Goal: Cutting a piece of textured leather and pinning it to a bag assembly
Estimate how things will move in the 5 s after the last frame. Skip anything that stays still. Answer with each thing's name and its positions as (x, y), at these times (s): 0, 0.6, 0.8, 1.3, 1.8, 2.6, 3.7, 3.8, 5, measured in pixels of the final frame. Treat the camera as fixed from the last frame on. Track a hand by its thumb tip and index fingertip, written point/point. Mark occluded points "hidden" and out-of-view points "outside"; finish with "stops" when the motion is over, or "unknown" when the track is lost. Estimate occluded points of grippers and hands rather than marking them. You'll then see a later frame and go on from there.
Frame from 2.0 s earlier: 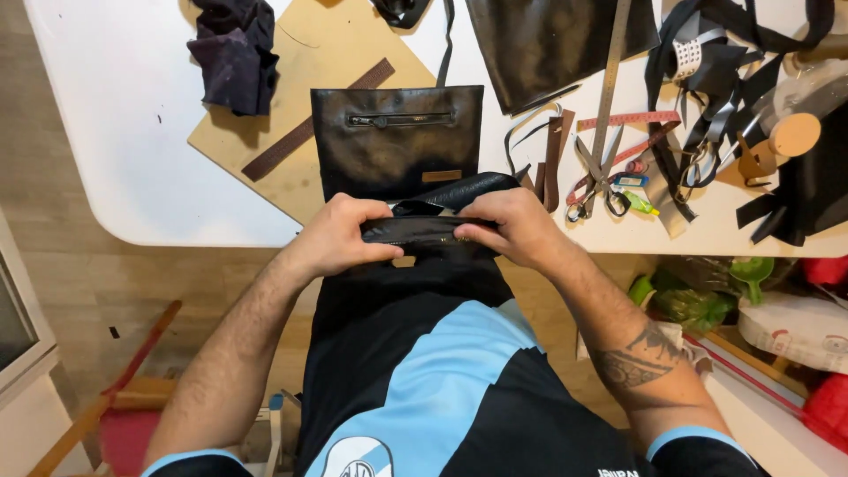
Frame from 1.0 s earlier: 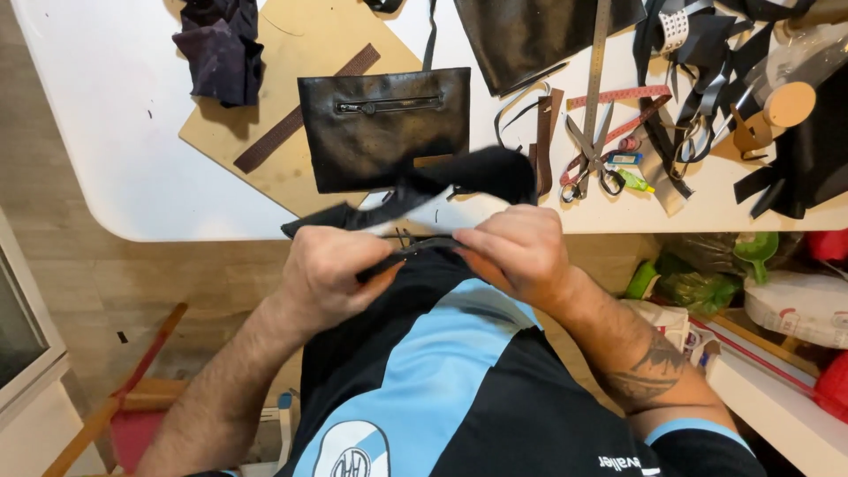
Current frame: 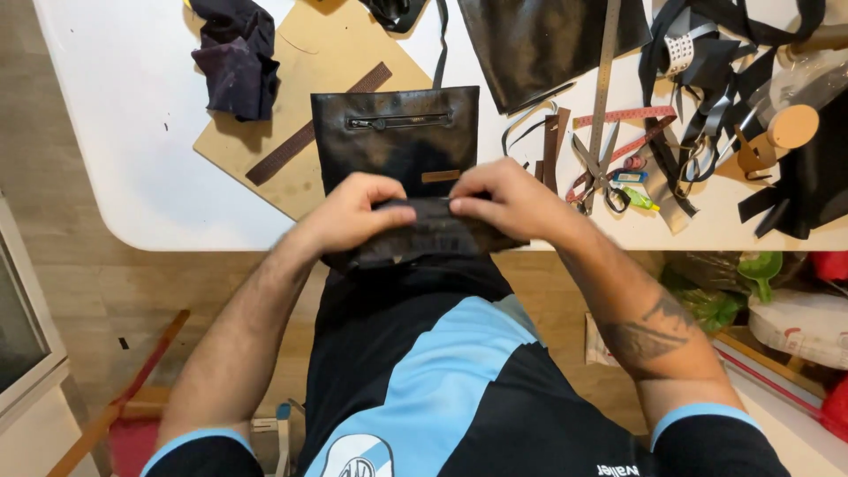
black leather zippered gusset loop: (427, 232) (386, 153) (385, 153) (377, 150) (367, 158) (395, 214) (442, 249) (454, 253) (507, 239)
black leather panel with zip pocket: (395, 138) (395, 138) (395, 135) (397, 137) (398, 149) (416, 210) (482, 257) (495, 258) (543, 227)
brown webbing strip: (315, 126) (315, 126) (315, 126) (311, 112) stops
left hand: (411, 216)/(406, 217) (382, 103)/(375, 100) (382, 104)/(374, 102) (387, 114)/(376, 111) (387, 121)/(385, 111) (413, 186)/(404, 184) (445, 226)/(443, 224) (457, 230)/(453, 229) (499, 237)/(489, 241)
right hand: (451, 202)/(452, 206) (404, 98)/(412, 91) (406, 104)/(418, 90) (414, 114)/(420, 111) (415, 127)/(418, 119) (438, 194)/(438, 187) (467, 225)/(468, 217) (471, 227)/(473, 220) (572, 177)/(570, 169)

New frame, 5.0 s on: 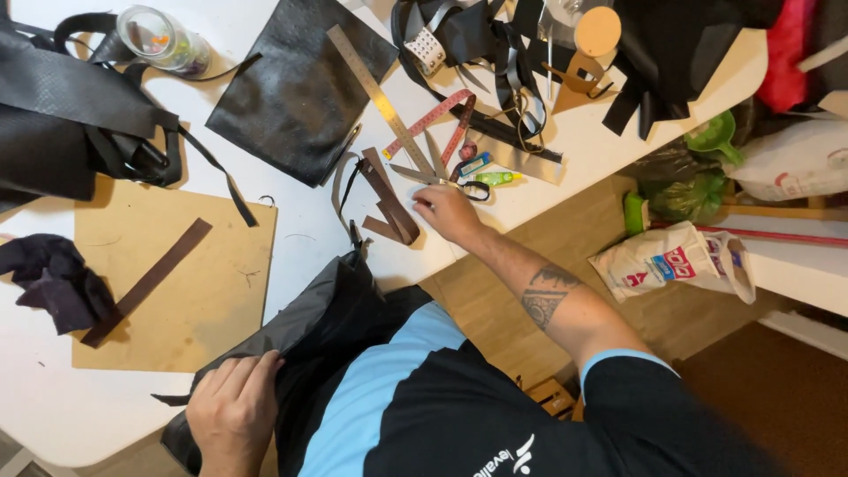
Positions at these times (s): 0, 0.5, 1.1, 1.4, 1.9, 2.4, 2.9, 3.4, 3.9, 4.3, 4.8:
black leather zippered gusset loop: (294, 344) (285, 343) (227, 423) (185, 440) (151, 466) (166, 460) (157, 466) outside (105, 472) (108, 459) outside
black leather panel with zip pocket: (292, 334) (275, 334) (215, 419) (175, 433) (139, 459) (154, 456) (144, 463) outside (83, 475) (84, 462) (101, 455)
clear glass jar: (166, 42) (166, 42) (167, 59) (270, 249) (283, 298) (285, 144) (282, 136) stops
bunch of colorful sewing clips: (189, 56) (189, 56) (176, 69) (294, 259) (222, 255) stops
green sewing clip: hidden hidden hidden hidden hidden hidden hidden hidden hidden (211, 266) (154, 427)
left hand: (277, 352)/(275, 358) (284, 357)/(280, 362) (218, 449)/(222, 452) (177, 464)/(185, 457) outside outside outside outside outside (94, 466)/(106, 465) (125, 445)/(138, 453)
right hand: (415, 205)/(413, 197) (365, 203)/(363, 193) (152, 69)/(159, 23) (246, 246)/(249, 230) (232, 280)/(262, 297) (271, 157)/(289, 116) (245, 238)/(226, 231) (231, 249)/(235, 248) (243, 251)/(236, 242) (220, 270)/(212, 262) (166, 410)/(157, 427)

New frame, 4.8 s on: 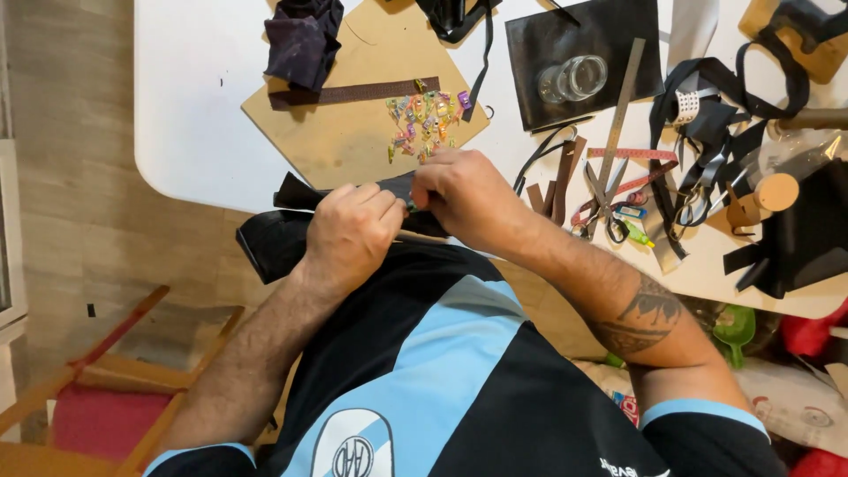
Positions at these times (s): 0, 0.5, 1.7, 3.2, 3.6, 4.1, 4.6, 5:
black leather zippered gusset loop: (358, 219) (394, 216) (417, 231) (444, 221) (448, 221) (454, 218) (454, 237) (452, 237)
black leather panel with zip pocket: (371, 193) (381, 198) (406, 209) (400, 189) (392, 187) (404, 186) (400, 193) (394, 196)
green sewing clip: (411, 205) (389, 203) hidden hidden hidden hidden hidden hidden
red sewing clip: hidden hidden (467, 157) (464, 190) (451, 193) hidden hidden hidden
left hand: (399, 200)/(393, 214) (385, 201)/(369, 206) (419, 222)/(416, 215) (452, 204)/(445, 204) (443, 203)/(438, 200) (457, 203)/(457, 197) (467, 219)/(461, 218) (467, 224)/(458, 227)
right hand: (422, 200)/(425, 206) (456, 214)/(467, 179) (434, 228)/(447, 225) (458, 193)/(462, 181) (470, 195)/(476, 179) (485, 212)/(483, 188) (486, 225)/(488, 220) (483, 208)/(488, 219)

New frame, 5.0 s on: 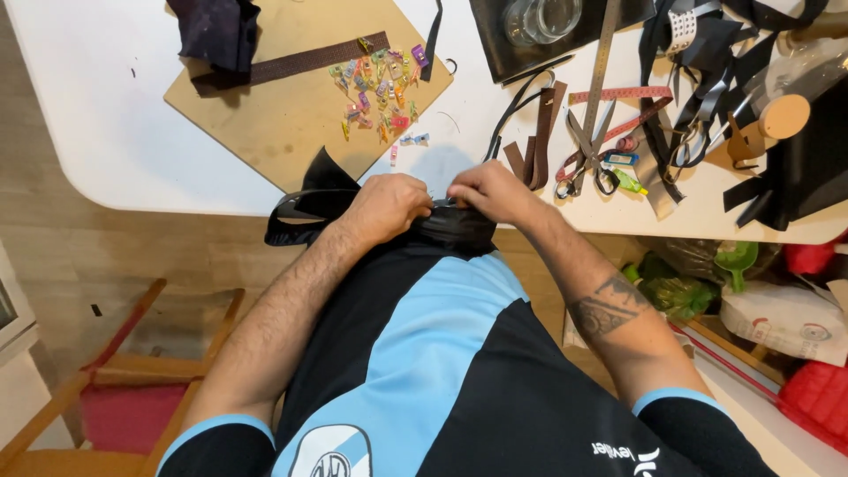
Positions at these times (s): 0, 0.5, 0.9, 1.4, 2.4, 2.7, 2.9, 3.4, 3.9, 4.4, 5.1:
black leather zippered gusset loop: (417, 225) (418, 227) (421, 224) (422, 228) (414, 228) (418, 224) (422, 226) (419, 230) (399, 224) (397, 224) (391, 228)
black leather panel with zip pocket: (347, 188) (346, 190) (346, 189) (344, 190) (333, 194) (338, 191) (340, 191) (339, 192) (331, 191) (389, 205) (386, 217)
green sewing clip: hidden hidden hidden hidden hidden hidden hidden hidden hidden (389, 197) (404, 210)
red sewing clip: hidden hidden hidden hidden hidden hidden hidden hidden (399, 193) (430, 200) (441, 213)
blue sewing clip: (420, 139) (419, 131) (437, 166) (443, 205) (440, 207) (444, 205) (446, 208) (448, 209) hidden hidden (463, 210)
blue sewing clip: (405, 140) (405, 140) (405, 140) (405, 140) (410, 141) (434, 191) (431, 202) (434, 207) hidden hidden (453, 207)
pink sewing clip: (394, 155) (394, 155) (394, 155) (394, 155) (394, 155) (394, 155) (394, 155) (394, 155) (394, 155) (394, 155) (377, 146)
left hand: (431, 209)/(422, 212) (426, 216)/(420, 215) (428, 212)/(422, 212) (431, 213)/(420, 215) (409, 220)/(408, 202) (415, 217)/(412, 203) (417, 216)/(415, 204) (421, 214)/(413, 208) (403, 214)/(398, 175) (358, 202)/(359, 196) (375, 208)/(366, 212)
right hand: (446, 190)/(454, 199) (422, 135)/(428, 131) (443, 163)/(431, 162) (451, 204)/(445, 201) (409, 148)/(407, 136) (442, 189)/(437, 181) (444, 201)/(435, 194) (444, 187)/(449, 189) (419, 212)/(425, 200) (446, 216)/(448, 205) (385, 157)/(388, 158)

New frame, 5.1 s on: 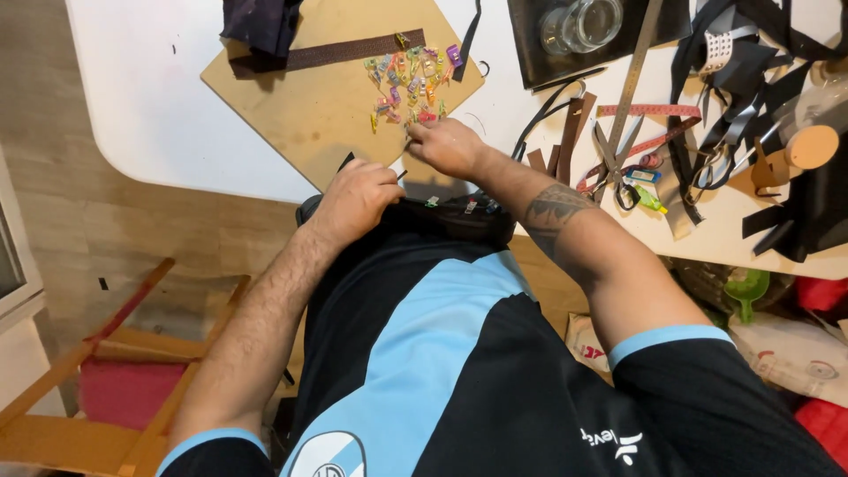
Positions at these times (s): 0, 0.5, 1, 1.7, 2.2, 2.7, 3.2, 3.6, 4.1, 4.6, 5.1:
black leather zippered gusset loop: (417, 219) (424, 213) (421, 211) (389, 200) (399, 194) (411, 166) (420, 185) (443, 187) (467, 151) (465, 139) (430, 164)
black leather panel with zip pocket: (413, 207) (420, 197) (417, 195) (383, 170) (396, 159) (428, 147) (441, 152) (445, 161) (456, 182) (496, 176) (453, 135)
pink sewing clip: (408, 138) (423, 149) (415, 179) (414, 178) hidden hidden hidden hidden hidden hidden hidden
left hand: (404, 197)/(394, 200) (408, 190)/(400, 188) (409, 186)/(401, 185) (364, 181)/(350, 159) (370, 177)/(376, 169) (321, 146)/(320, 124) (326, 135)/(332, 143) (355, 166)/(350, 147) (382, 132)/(383, 123) (321, 115)/(335, 132) (341, 162)/(346, 135)
right hand: (416, 149)/(419, 151) (427, 159)/(421, 149) (416, 179)/(421, 166) (410, 184)/(411, 176) (450, 172)/(449, 165) (472, 172)/(471, 167) (486, 172)/(483, 172) (493, 179)/(486, 172) (544, 157)/(542, 149) (589, 137)/(588, 133) (499, 171)/(496, 166)

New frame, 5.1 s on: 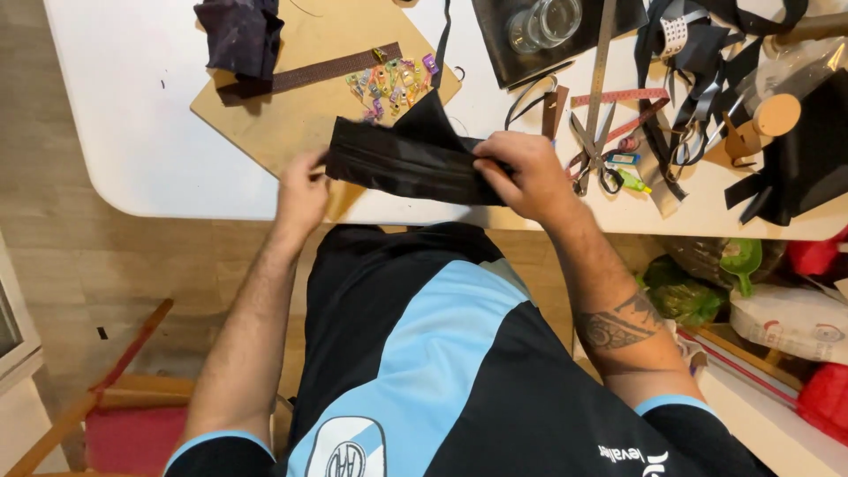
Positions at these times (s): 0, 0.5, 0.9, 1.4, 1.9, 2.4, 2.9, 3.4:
black leather zippered gusset loop: (413, 166) (417, 198) (417, 196) (413, 184) (415, 188) (410, 177) stops
black leather panel with zip pocket: (431, 133) (420, 208) (418, 216) (414, 217) (416, 217) (427, 211) (424, 205) (422, 206)
green sewing clip: hidden hidden hidden hidden hidden (469, 205) (463, 186) hidden
pink sewing clip: hidden hidden hidden hidden hidden (450, 206) (446, 188) (445, 194)
left hand: (328, 175)/(330, 149) (406, 204)/(402, 188) (407, 208)/(396, 202) (403, 200)/(390, 196) (405, 201)/(398, 199) (404, 203)/(397, 207) (406, 192)/(393, 195) (400, 191)/(395, 193)
right hand: (479, 161)/(475, 157) (443, 191)/(439, 189) (436, 198)/(438, 201) (427, 194)/(434, 196) (429, 198)/(438, 203) (412, 126)/(427, 106) (446, 125)/(435, 120) (456, 179)/(444, 185)

